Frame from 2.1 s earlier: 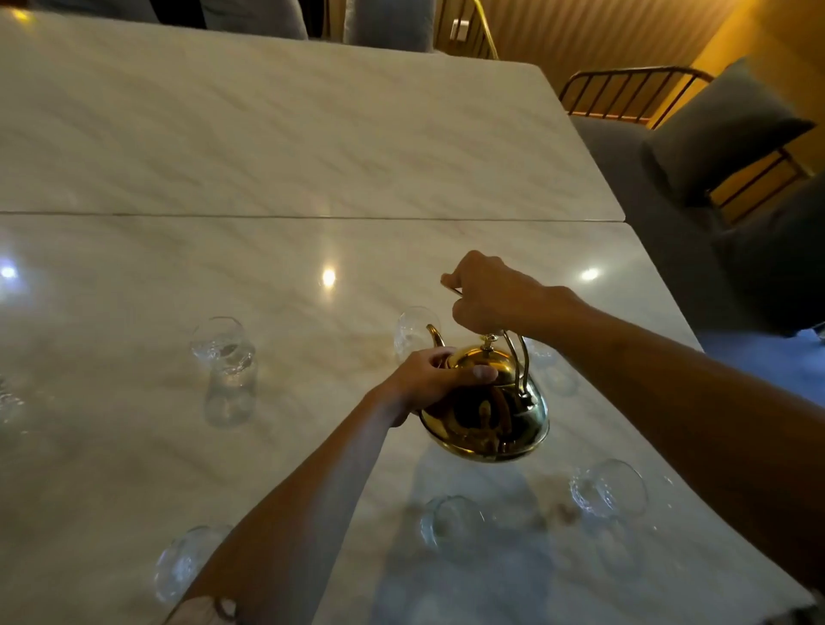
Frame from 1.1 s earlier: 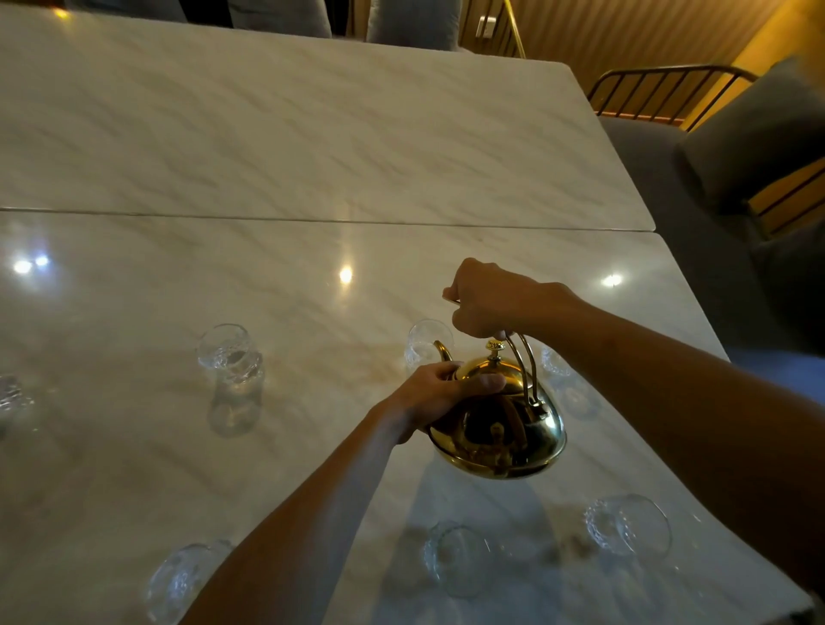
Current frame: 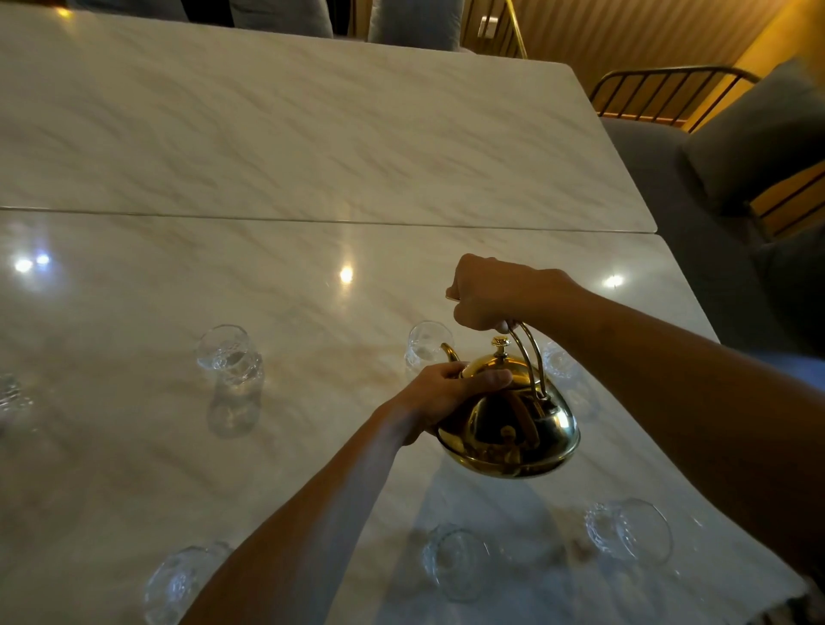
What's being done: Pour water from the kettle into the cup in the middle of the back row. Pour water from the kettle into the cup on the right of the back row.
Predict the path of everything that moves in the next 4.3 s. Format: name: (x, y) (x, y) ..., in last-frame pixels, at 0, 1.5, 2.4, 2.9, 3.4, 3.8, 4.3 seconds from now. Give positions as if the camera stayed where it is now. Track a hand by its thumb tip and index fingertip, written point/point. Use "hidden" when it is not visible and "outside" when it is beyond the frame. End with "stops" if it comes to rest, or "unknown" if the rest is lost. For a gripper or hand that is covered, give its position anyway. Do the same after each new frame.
gold metal kettle: (507, 420) (534, 505) outside outside outside outside outside
left hand: (506, 376)/(498, 380) (564, 494)/(522, 394) outside outside outside outside outside
right hand: (471, 310)/(461, 301) (552, 391)/(530, 317) outside/(529, 612) outside/(512, 604) outside/(511, 600) outside/(515, 605) outside/(525, 606)

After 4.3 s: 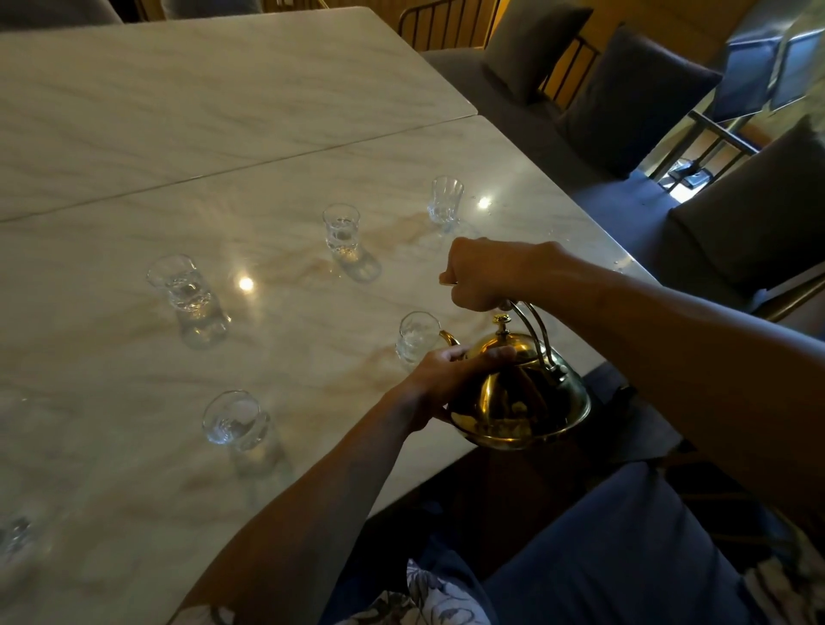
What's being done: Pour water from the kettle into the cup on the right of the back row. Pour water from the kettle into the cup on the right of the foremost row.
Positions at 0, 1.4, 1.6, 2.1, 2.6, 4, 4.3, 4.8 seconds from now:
gold metal kettle: (516, 393) (513, 409) (509, 410) (480, 385) (539, 261) (529, 181) stops
left hand: (508, 354)/(494, 357) (514, 372)/(491, 364) (511, 371)/(491, 364) (503, 362)/(469, 314) (565, 231)/(523, 216) (522, 148)/(507, 179) (519, 147)/(502, 183) (517, 147)/(501, 183)
right hand: (454, 289)/(446, 271) (474, 303)/(460, 279) (473, 301)/(458, 277) (512, 288)/(501, 239) (554, 151)/(541, 114) (480, 122)/(473, 133) (478, 122)/(470, 136) (472, 123)/(471, 136)

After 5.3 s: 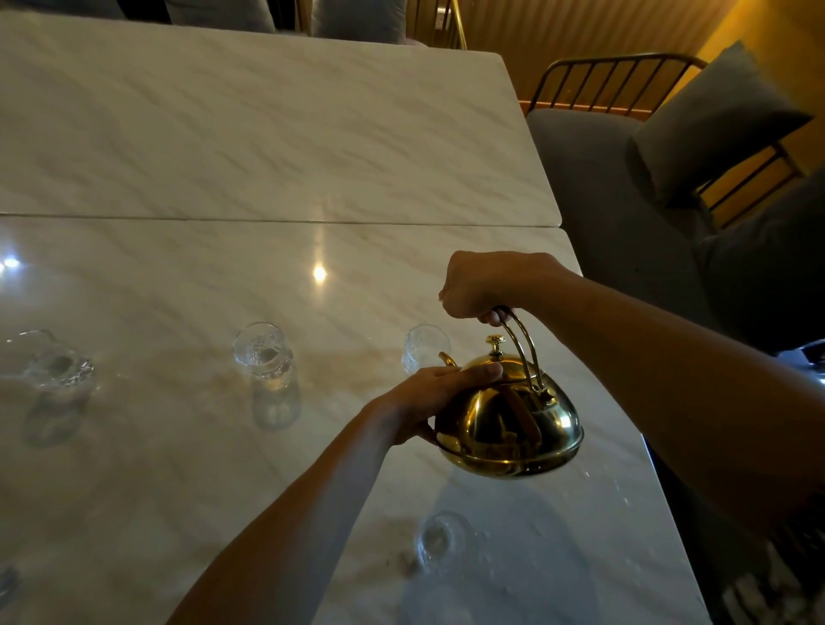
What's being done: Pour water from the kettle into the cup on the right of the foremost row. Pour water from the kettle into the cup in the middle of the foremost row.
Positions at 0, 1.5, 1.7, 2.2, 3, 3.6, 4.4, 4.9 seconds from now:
gold metal kettle: (508, 417) (505, 427) (492, 440) (525, 605) outside outside outside outside
left hand: (497, 371)/(484, 386) (508, 384)/(497, 385) (508, 406)/(496, 385) (564, 589)/(535, 481) outside outside outside outside
right hand: (452, 296)/(472, 315) (476, 308)/(464, 296) (482, 328)/(464, 290) (552, 473)/(539, 393) (469, 595)/(477, 558) (488, 559)/(492, 529) (478, 557)/(497, 572) (484, 565)/(497, 571)

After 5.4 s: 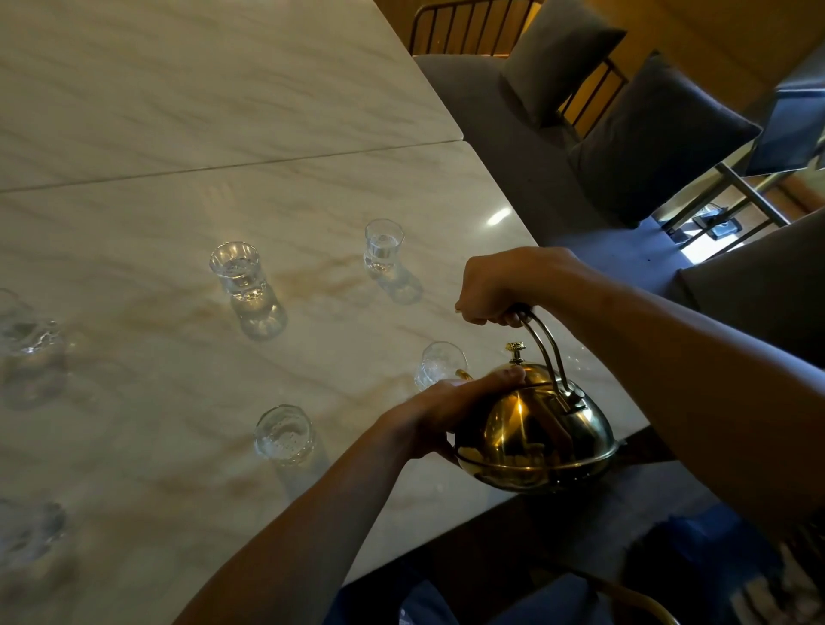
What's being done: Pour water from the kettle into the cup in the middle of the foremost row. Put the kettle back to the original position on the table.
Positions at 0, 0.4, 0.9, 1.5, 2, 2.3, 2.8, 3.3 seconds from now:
gold metal kettle: (534, 430) (533, 432) (538, 440) (508, 457) (500, 452) (402, 451) outside hidden
left hand: (517, 377)/(503, 394) (521, 377)/(503, 396) (524, 386)/(510, 400) (519, 422)/(499, 395) (507, 428)/(479, 369) (403, 419)/(375, 359) outside unknown
right hand: (479, 314)/(486, 318) (476, 313)/(487, 319) (479, 315)/(494, 321) (494, 351)/(476, 330) (478, 359)/(482, 351) (334, 373)/(346, 372) unknown

